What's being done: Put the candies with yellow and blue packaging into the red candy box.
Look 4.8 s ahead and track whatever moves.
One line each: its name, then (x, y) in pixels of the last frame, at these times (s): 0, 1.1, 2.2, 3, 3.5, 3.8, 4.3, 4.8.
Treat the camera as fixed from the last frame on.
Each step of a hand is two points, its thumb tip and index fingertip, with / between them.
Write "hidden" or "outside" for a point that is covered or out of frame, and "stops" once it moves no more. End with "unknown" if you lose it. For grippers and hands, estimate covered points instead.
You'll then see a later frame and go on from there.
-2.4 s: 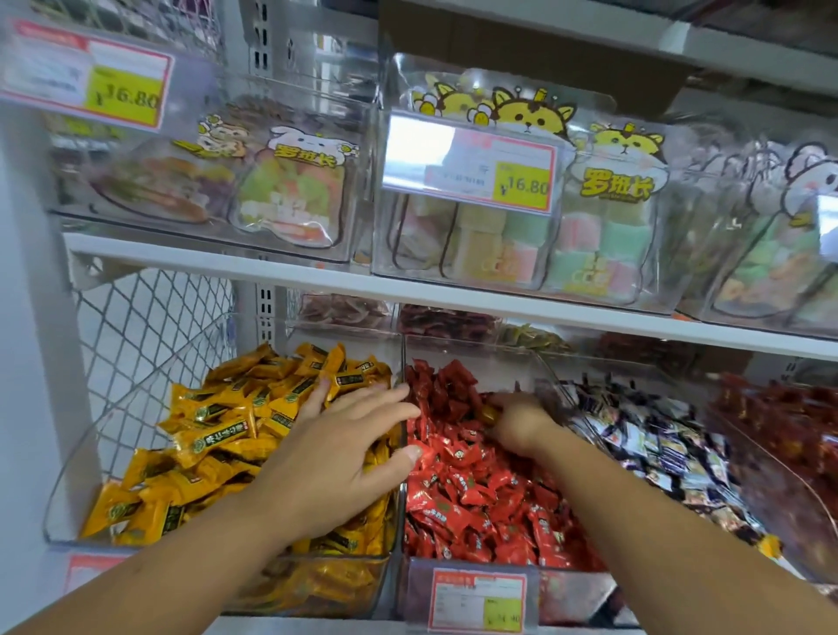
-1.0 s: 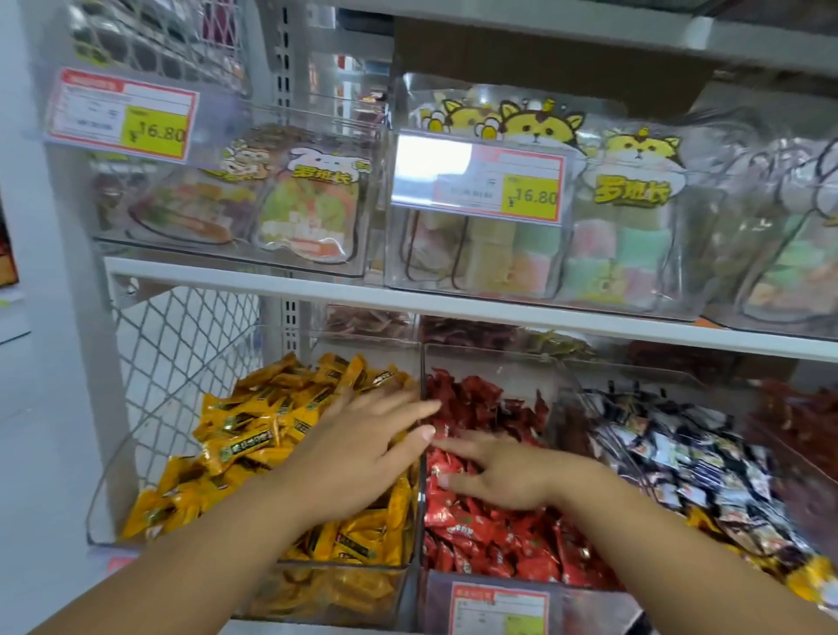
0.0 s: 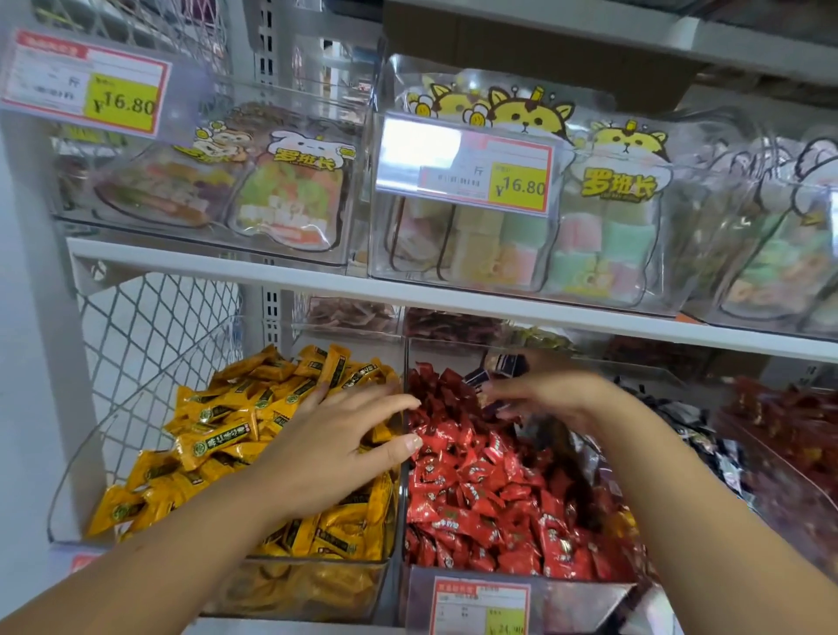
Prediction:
left hand: (417, 437)/(426, 393) (419, 435)/(429, 394) (426, 452)/(433, 397) stops
right hand: (480, 392)/(483, 368) (499, 400)/(489, 396) (439, 538)/(415, 457) (483, 479)/(480, 463) (444, 475)/(424, 450) (497, 387)/(479, 381) (469, 400)/(474, 403) (461, 435)/(450, 424)

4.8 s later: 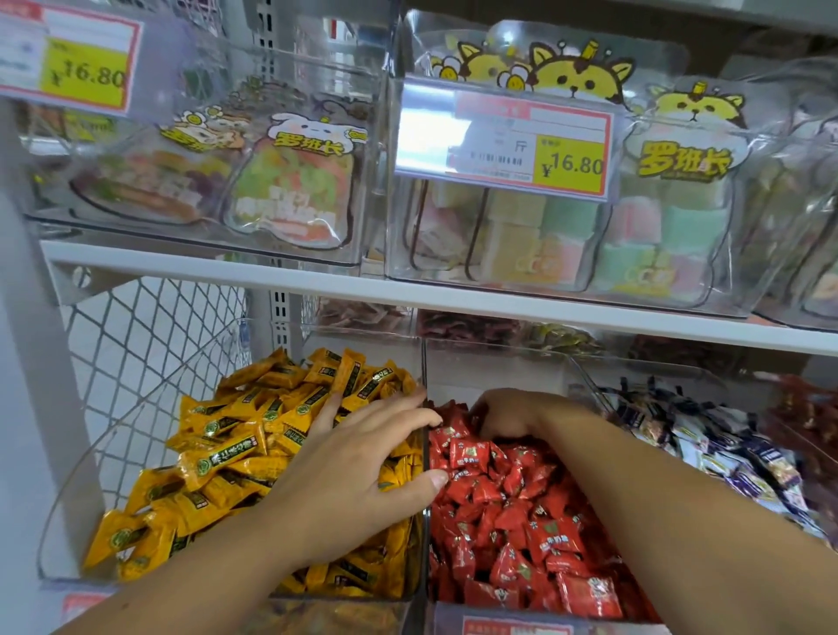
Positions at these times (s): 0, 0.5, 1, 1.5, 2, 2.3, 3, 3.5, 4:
blue and white wrapped candy: hidden (504, 406) (550, 410) hidden hidden hidden hidden hidden hidden
blue and white wrapped candy: hidden hidden (540, 487) (545, 436) hidden hidden hidden hidden hidden
right hand: (481, 442)/(469, 429) (503, 417)/(487, 397) (541, 384)/(530, 389) (535, 426)/(540, 426) (552, 411)/(535, 385) (465, 492)/(452, 429) (460, 487)/(443, 436) (449, 583)/(421, 558) (529, 509)/(486, 482)

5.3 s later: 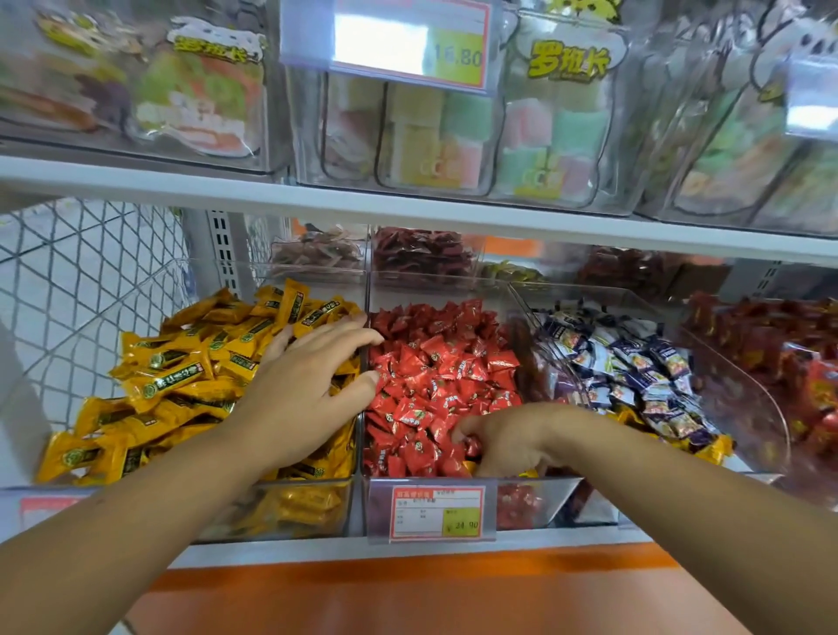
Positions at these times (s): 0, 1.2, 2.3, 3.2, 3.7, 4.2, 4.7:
yellow wrapped candy: (474, 467) (407, 380) (345, 271) (256, 329) stops
left hand: (373, 370)/(387, 333) (376, 367)/(389, 327) (390, 391)/(384, 319) (381, 393)/(399, 342) (385, 393)/(400, 344) stops
right hand: (463, 495)/(448, 443) (437, 361)/(420, 339) (384, 264)/(379, 251) (425, 341)/(426, 296) (465, 495)/(447, 389) (440, 370)/(435, 346) (482, 482)/(459, 406)

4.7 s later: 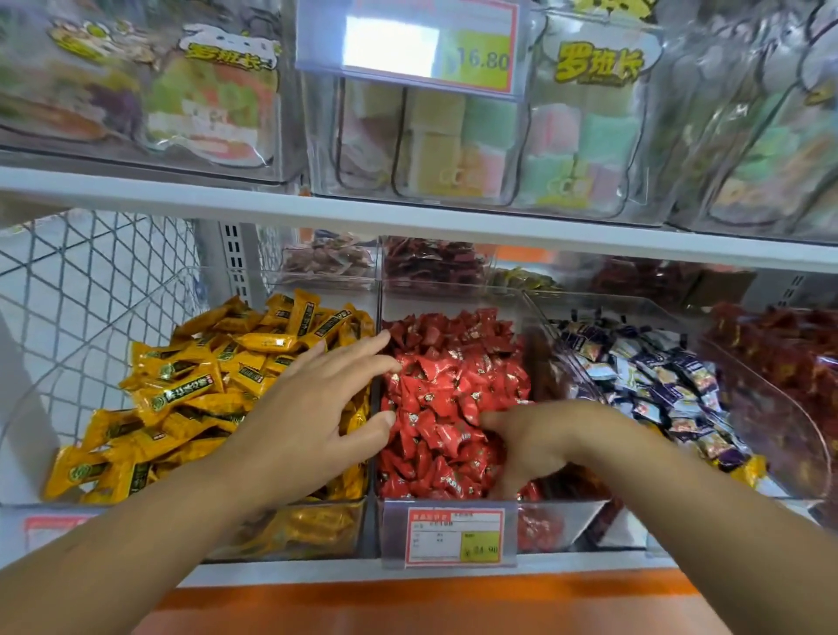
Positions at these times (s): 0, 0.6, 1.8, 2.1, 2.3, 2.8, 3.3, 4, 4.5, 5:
blue and white wrapped candy: hidden hidden (406, 343) (406, 343) (405, 344) (401, 345) (553, 295) hidden hidden hidden
yellow wrapped candy: hidden hidden (437, 336) (437, 336) (437, 336) (437, 336) (437, 336) (432, 362) (449, 328) (261, 344)
right hand: (499, 502)/(473, 420) (474, 500)/(480, 464) (429, 386)/(422, 362) (440, 322)/(429, 315) (404, 356)/(392, 335) (382, 352)/(391, 346) (517, 305)/(521, 295) (450, 367)/(413, 334) (447, 342)/(446, 333) (437, 302)/(417, 280)

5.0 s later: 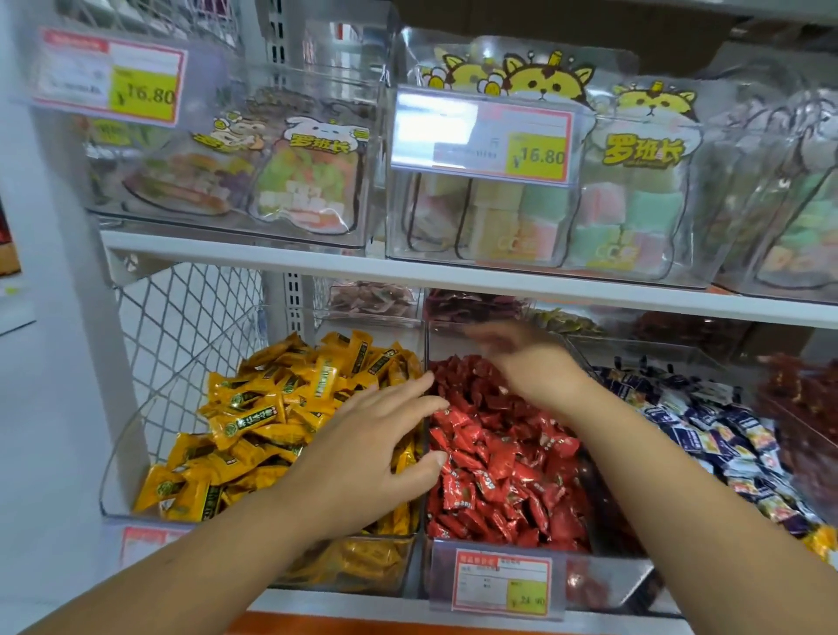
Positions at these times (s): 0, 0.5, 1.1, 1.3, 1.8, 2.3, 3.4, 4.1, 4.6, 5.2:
left hand: (447, 453)/(459, 391) (451, 451)/(464, 394) (453, 453)/(469, 398) (456, 448)/(463, 396) (447, 446)/(461, 396) (447, 446)/(462, 402) (450, 447)/(463, 395) (449, 431)/(464, 388) stops
right hand: (484, 346)/(464, 325) (520, 498)/(498, 450) (476, 390)/(478, 391) (465, 393)/(501, 362) (482, 445)/(482, 387) (520, 376)/(511, 352) (481, 420)/(479, 412) (523, 442)/(511, 401) (515, 420)/(490, 396) (519, 454)/(520, 437)

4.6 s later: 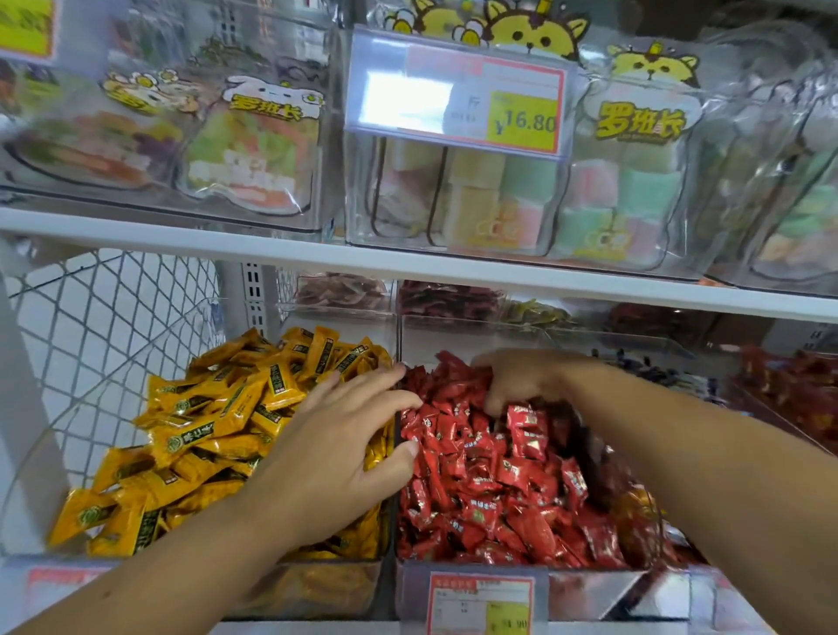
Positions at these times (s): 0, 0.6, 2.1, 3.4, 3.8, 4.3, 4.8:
left hand: (419, 441)/(436, 390) (418, 443)/(435, 391) (420, 441)/(437, 399) (419, 441)/(435, 394) (419, 441)/(434, 395) (420, 442)/(436, 395) (419, 441)/(429, 372)
right hand: (492, 419)/(466, 394) (496, 455)/(497, 436) (516, 446)/(498, 420) (489, 378)/(494, 362) (445, 427)/(439, 406) (597, 352)/(595, 345) (455, 465)/(440, 429)

